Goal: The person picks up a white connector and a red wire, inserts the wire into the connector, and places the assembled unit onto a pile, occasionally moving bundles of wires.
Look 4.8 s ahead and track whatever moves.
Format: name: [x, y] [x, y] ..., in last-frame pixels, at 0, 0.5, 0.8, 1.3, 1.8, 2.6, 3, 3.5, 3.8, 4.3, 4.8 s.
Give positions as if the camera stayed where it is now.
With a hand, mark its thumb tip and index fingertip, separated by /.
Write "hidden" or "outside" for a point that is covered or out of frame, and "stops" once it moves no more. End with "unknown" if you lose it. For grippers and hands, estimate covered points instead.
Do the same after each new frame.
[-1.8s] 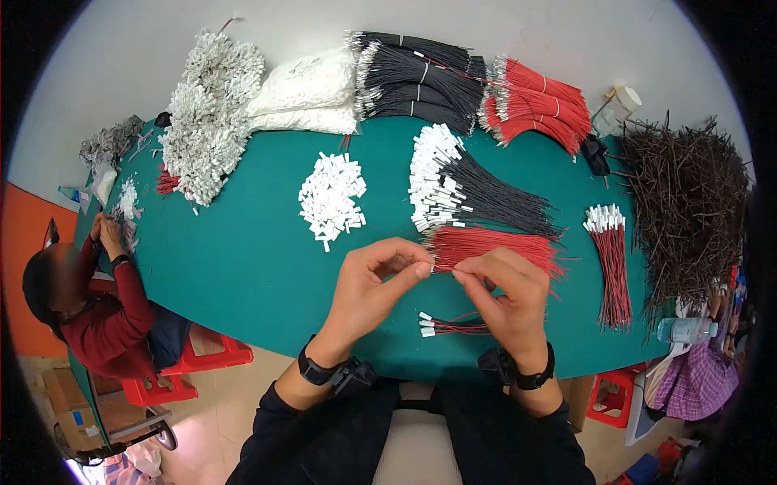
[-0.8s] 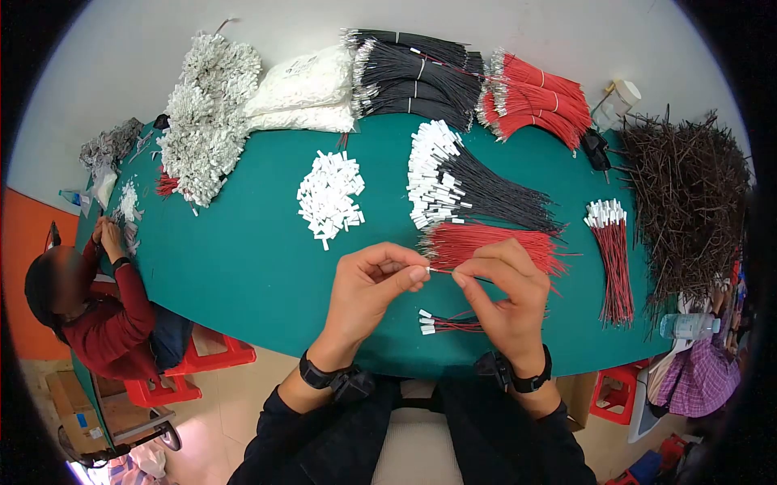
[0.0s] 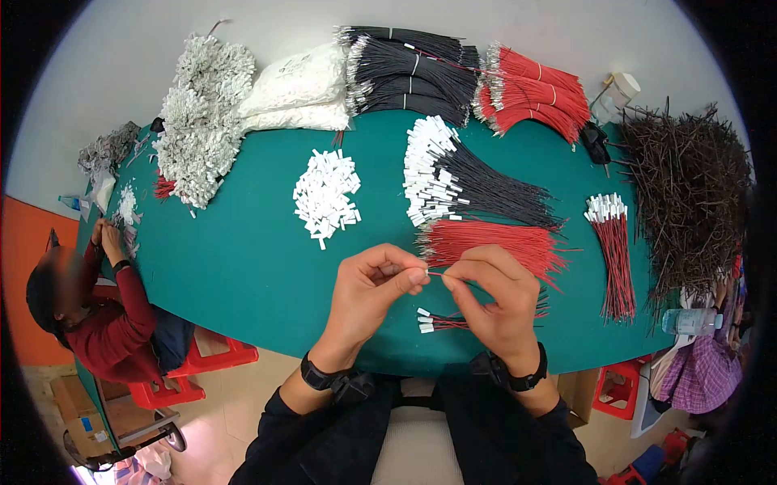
black wire with white connector: [427, 272] [433, 274] [439, 297] [434, 306] stops
red wire: [442, 274] [444, 275] [458, 301] [467, 315] stops
black wire with white connector: hidden hidden hidden hidden [416, 225] [430, 252] [428, 256] [434, 267] [438, 269] [433, 268] [436, 275]
red wire: hidden hidden hidden hidden hidden [486, 262] [469, 273] [450, 271] [453, 271] [458, 275] [450, 279]
left hand: [420, 272]/[421, 267] [427, 271]/[426, 268] [431, 296]/[433, 289] [435, 214]/[433, 206] [409, 232]/[409, 225] [426, 252]/[431, 245] [425, 260]/[428, 253] [430, 269]/[433, 265] [432, 271]/[436, 265] [428, 266]/[436, 258] [431, 276]/[432, 271]
right hand: [451, 279]/[455, 271] [453, 279]/[458, 271] [473, 303]/[473, 293] [467, 247]/[470, 241] [478, 245]/[479, 239] [485, 267]/[485, 260] [481, 276]/[479, 270] [460, 275]/[460, 267] [462, 276]/[464, 267] [468, 278]/[472, 270] [458, 281]/[461, 275]

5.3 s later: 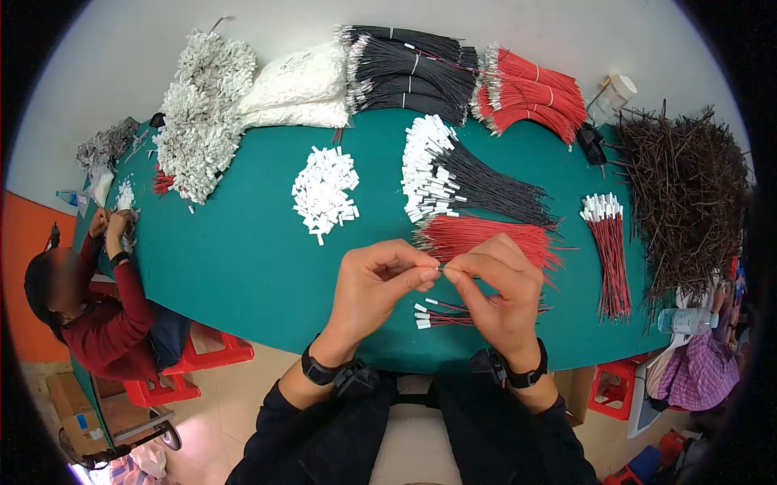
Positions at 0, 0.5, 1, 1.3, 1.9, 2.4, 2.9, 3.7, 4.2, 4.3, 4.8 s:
red wire: [446, 269] [472, 283] hidden hidden hidden hidden hidden hidden hidden hidden hidden
black wire with white connector: hidden hidden hidden [439, 192] [405, 221] [412, 226] [431, 254] [431, 259] [437, 268] [438, 270] [438, 298]
red wire: hidden hidden hidden hidden hidden [478, 238] [458, 259] [451, 265] [445, 271] [445, 271] [469, 302]
left hand: [430, 270]/[432, 264] [428, 278]/[429, 271] [438, 198]/[439, 186] [436, 197]/[437, 188] [404, 223]/[400, 217] [408, 229]/[411, 220] [428, 256]/[430, 247] [427, 262]/[430, 253] [432, 272]/[431, 264] [433, 273]/[432, 267] [429, 287]/[432, 271]
right hand: [451, 273]/[455, 266] [482, 296]/[483, 287] [456, 244]/[461, 236] [461, 242]/[464, 238] [476, 239]/[478, 233] [477, 241]/[479, 234] [470, 265]/[472, 255] [461, 269]/[465, 258] [452, 275]/[454, 265] [452, 275]/[454, 266] [482, 300]/[485, 286]

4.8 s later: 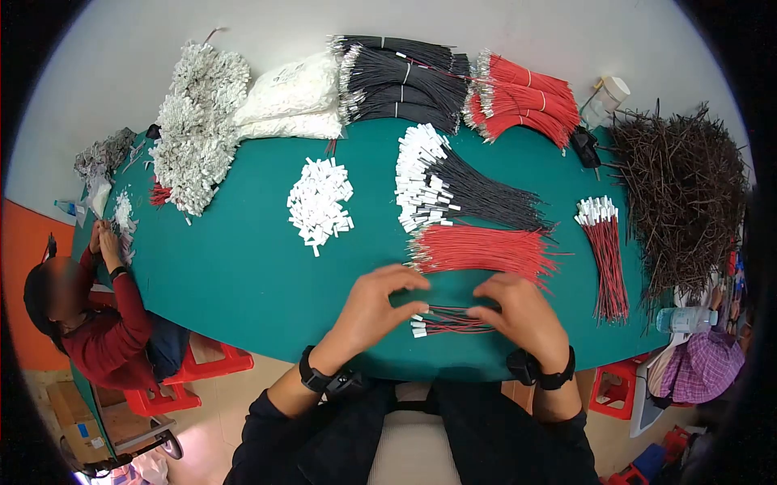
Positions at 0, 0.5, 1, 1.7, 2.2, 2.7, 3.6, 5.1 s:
black wire with white connector: hidden [423, 165] [411, 186] [439, 260] [443, 261] [444, 267] [450, 274] hidden
red wire: hidden hidden hidden [472, 265] [475, 268] [464, 271] [461, 276] hidden
left hand: [424, 297]/[426, 281] [420, 171]/[421, 159] [416, 190]/[418, 177] [438, 268]/[444, 254] [437, 267]/[443, 255] [441, 272]/[446, 261] [446, 275]/[454, 269] [405, 205]/[405, 195]
right hand: [476, 308]/[480, 294] [450, 240]/[454, 236] [460, 241]/[463, 239] [477, 272]/[482, 260] [485, 271]/[489, 265] [472, 274]/[478, 267] [471, 280]/[470, 273] [450, 253]/[454, 249]

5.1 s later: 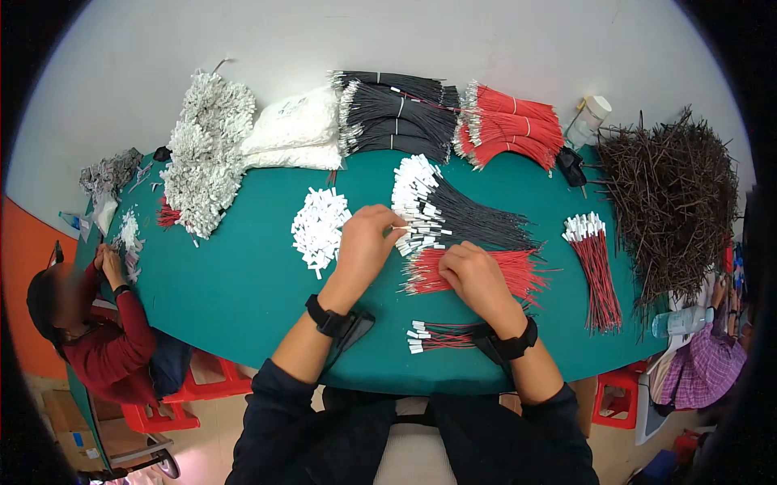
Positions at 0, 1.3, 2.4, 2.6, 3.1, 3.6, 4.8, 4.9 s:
black wire with white connector: [402, 228] [412, 267] [421, 287] [422, 288] [427, 292] [418, 322] hidden hidden
red wire: hidden [441, 283] [445, 290] [443, 291] [440, 293] [456, 325] hidden hidden
left hand: [400, 231]/[400, 222] [412, 273]/[412, 265] [422, 292]/[422, 284] [424, 293]/[424, 285] [428, 298]/[426, 290] [414, 318]/[413, 314] [412, 277]/[410, 269] [418, 284]/[415, 276]
right hand: [443, 273]/[446, 270] [452, 288]/[453, 277] [455, 291]/[457, 285] unknown

